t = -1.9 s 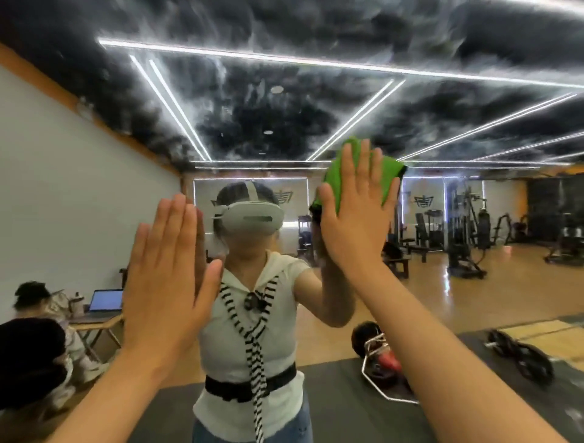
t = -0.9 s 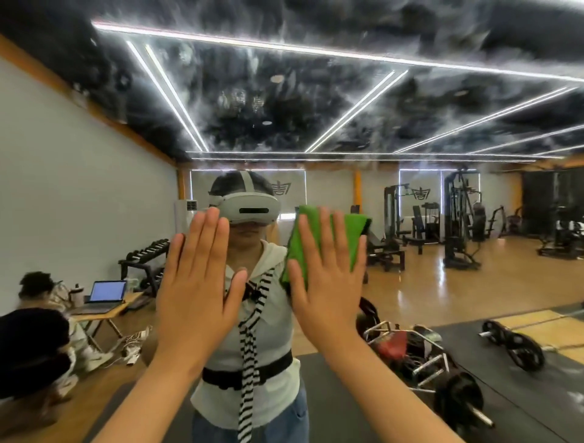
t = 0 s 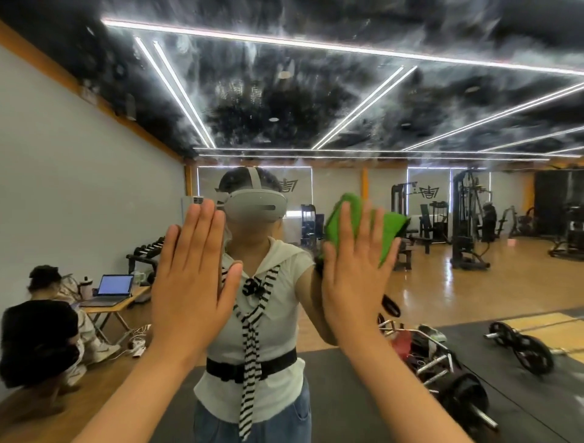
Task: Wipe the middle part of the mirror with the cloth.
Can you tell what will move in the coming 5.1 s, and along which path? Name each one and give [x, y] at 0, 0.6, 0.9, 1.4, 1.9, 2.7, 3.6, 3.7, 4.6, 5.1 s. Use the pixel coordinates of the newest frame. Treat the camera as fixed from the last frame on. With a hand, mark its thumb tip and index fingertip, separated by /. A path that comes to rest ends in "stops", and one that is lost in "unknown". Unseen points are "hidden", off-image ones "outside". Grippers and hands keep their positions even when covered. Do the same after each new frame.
green cleaning cloth: [362, 232] [345, 259] [345, 264] [346, 270] [352, 291] [354, 294] [331, 228] [341, 194] [160, 229] [148, 229]
left hand: [237, 258]/[212, 205] [237, 257]/[212, 205] [237, 257]/[211, 205] [237, 257]/[212, 204] [237, 254]/[213, 203] [238, 259]/[213, 205] [237, 259]/[214, 209] [238, 259]/[215, 209] [62, 258]/[43, 199] [66, 259]/[42, 199]
right hand: [332, 237]/[350, 204] [323, 269]/[332, 231] [324, 269]/[332, 233] [323, 278]/[339, 241] [342, 294]/[357, 259] [334, 298]/[353, 262] [302, 243]/[302, 200] [311, 204]/[323, 162] [130, 244]/[136, 193] [119, 234]/[142, 189]

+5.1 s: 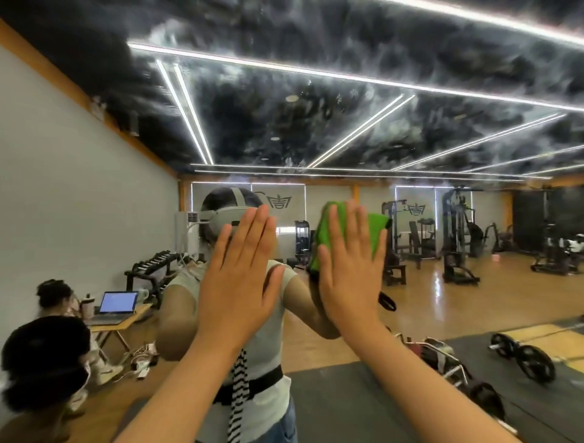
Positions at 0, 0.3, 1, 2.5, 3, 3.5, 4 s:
green cleaning cloth: [349, 237] [395, 215] [357, 182] [366, 229] [368, 243] [291, 233] [263, 220]
left hand: [278, 261]/[265, 212] [278, 262]/[265, 213] [278, 266]/[264, 218] [277, 264]/[263, 218] [278, 266]/[263, 220] [192, 258]/[190, 202] [85, 253]/[77, 196]
right hand: [326, 240]/[339, 204] [372, 220]/[377, 184] [329, 185]/[342, 149] [342, 237]/[350, 200] [348, 262]/[338, 224] [260, 238]/[281, 199] [241, 216]/[269, 184]

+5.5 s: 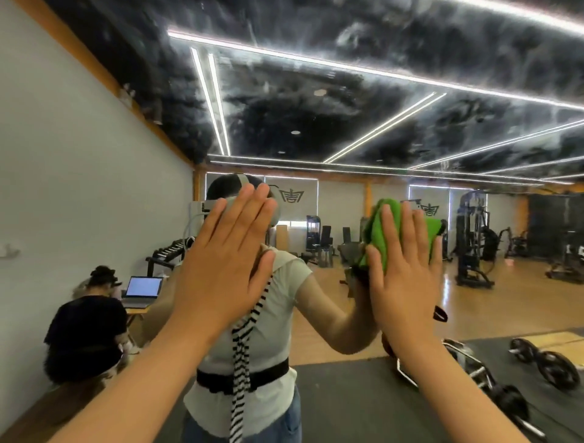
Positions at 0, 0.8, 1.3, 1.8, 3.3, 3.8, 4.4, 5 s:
green cleaning cloth: [401, 236] [302, 297] [308, 270] [338, 236] [244, 229] [214, 163] [182, 229] [204, 339]
left hand: [269, 243]/[263, 191] [265, 247]/[263, 197] [253, 264]/[255, 213] [252, 264]/[251, 213] [74, 208]/[60, 140] [64, 215]/[54, 146] [61, 215]/[53, 146] [59, 216]/[50, 144]
right hand: [373, 244]/[390, 205] [272, 327]/[272, 281] [281, 290]/[284, 248] [306, 249]/[317, 207] [209, 266]/[199, 220] [163, 165]/[202, 120] [149, 235]/[174, 187] [172, 345]/[203, 298]

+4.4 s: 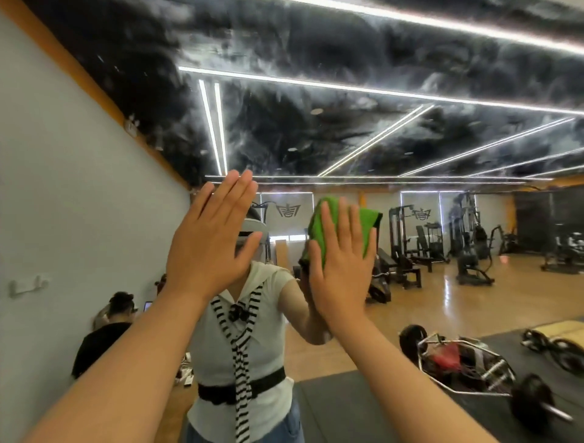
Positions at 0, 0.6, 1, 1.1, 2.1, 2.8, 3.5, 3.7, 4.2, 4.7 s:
green cleaning cloth: [341, 232] [361, 315] [375, 318] [375, 318] [372, 334] [354, 343] [375, 332] [348, 346] [390, 297] [324, 334]
right hand: [316, 239]/[330, 202] [334, 323]/[352, 285] [358, 318]/[367, 290] [360, 316]/[367, 292] [354, 332]/[355, 320] [336, 345]/[335, 333] [360, 332]/[359, 320] [327, 358]/[327, 340] [375, 302]/[379, 273] [304, 364]/[302, 317]

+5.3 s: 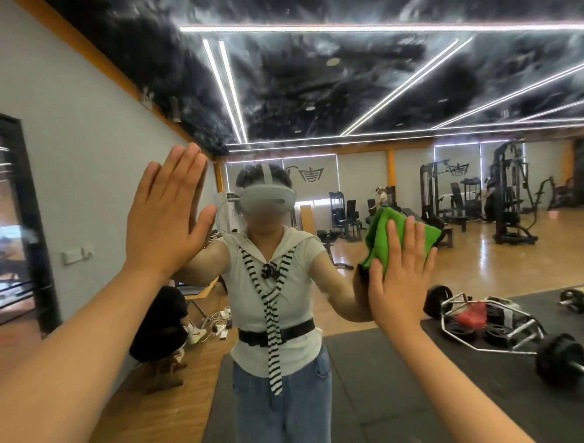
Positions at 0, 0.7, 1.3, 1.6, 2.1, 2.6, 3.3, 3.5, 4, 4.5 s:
green cleaning cloth: [401, 243] [276, 156] [227, 165] [139, 180] [140, 136] [192, 199] [129, 295] [212, 268] [239, 296] [243, 299]
left hand: [211, 201]/[196, 149] [205, 201]/[199, 153] [63, 236]/[43, 181] [65, 237]/[45, 183] [63, 237]/[45, 184] [63, 236]/[41, 184] [65, 237]/[46, 187] [63, 236]/[44, 187] [62, 251]/[37, 207] [63, 251]/[35, 206]
right hand: [379, 257]/[398, 221] [254, 170]/[257, 129] [206, 181]/[208, 138] [109, 201]/[115, 154] [107, 144]/[136, 104] [163, 201]/[203, 170] [103, 314]/[104, 269] [192, 283]/[205, 242] [222, 308]/[231, 268] [225, 314]/[236, 273]

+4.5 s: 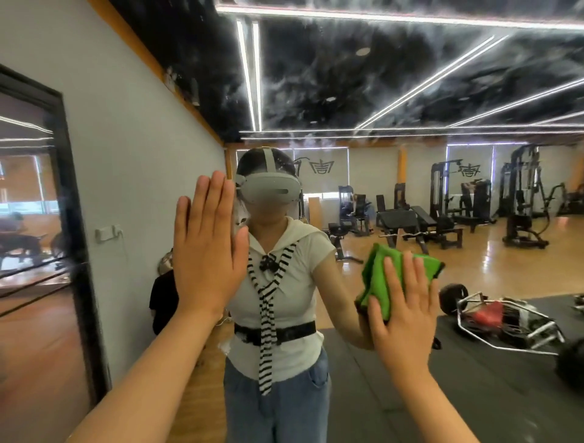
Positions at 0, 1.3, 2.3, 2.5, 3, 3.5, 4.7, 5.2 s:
green cleaning cloth: [400, 279] [282, 303] [273, 317] [211, 332] [207, 268] [179, 225] [146, 178] [70, 202]
left hand: [239, 223]/[221, 176] [124, 265]/[109, 214] [120, 264]/[107, 216] [120, 264]/[107, 216] [123, 266]/[107, 218] [120, 270]/[107, 220] [7, 227]/outside [0, 237]/outside
right hand: [375, 293]/[392, 254] [261, 313]/[274, 273] [259, 324]/[274, 291] [181, 342]/[198, 304] [184, 280]/[196, 238] [166, 235]/[175, 193] [122, 207]/[123, 160] [42, 227]/[43, 179]

